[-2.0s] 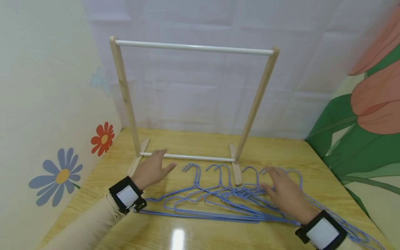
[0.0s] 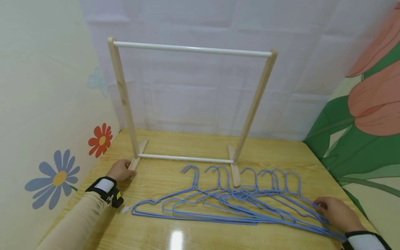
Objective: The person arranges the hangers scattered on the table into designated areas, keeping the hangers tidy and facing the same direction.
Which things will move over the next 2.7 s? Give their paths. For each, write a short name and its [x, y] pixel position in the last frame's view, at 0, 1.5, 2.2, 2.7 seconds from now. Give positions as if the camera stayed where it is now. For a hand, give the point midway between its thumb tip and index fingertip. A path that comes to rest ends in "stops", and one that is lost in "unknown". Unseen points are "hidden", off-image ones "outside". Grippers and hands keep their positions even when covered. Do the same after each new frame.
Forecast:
blue wire hanger: [300, 206] [304, 194] [288, 170] [268, 144]
right hand: [325, 209] [331, 188] [312, 167] [295, 142]

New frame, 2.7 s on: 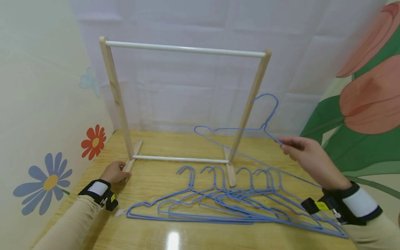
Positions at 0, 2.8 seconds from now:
blue wire hanger: [262, 144] [228, 109]
right hand: [289, 141] [250, 135]

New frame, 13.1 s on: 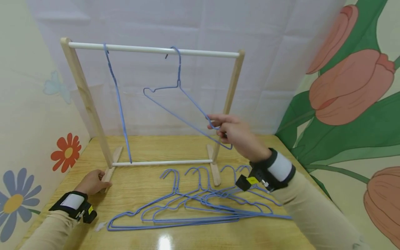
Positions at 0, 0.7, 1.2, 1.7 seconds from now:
blue wire hanger: hidden [157, 108] [148, 109] [132, 110]

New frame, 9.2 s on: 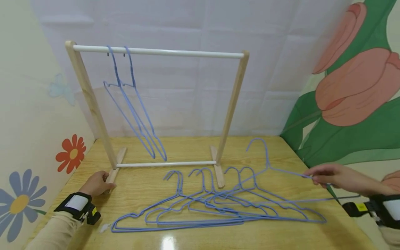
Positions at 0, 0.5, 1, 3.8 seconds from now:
blue wire hanger: [269, 186] [268, 176] [250, 154] [155, 108]
right hand: [316, 177] [314, 170] [300, 154] [193, 118]

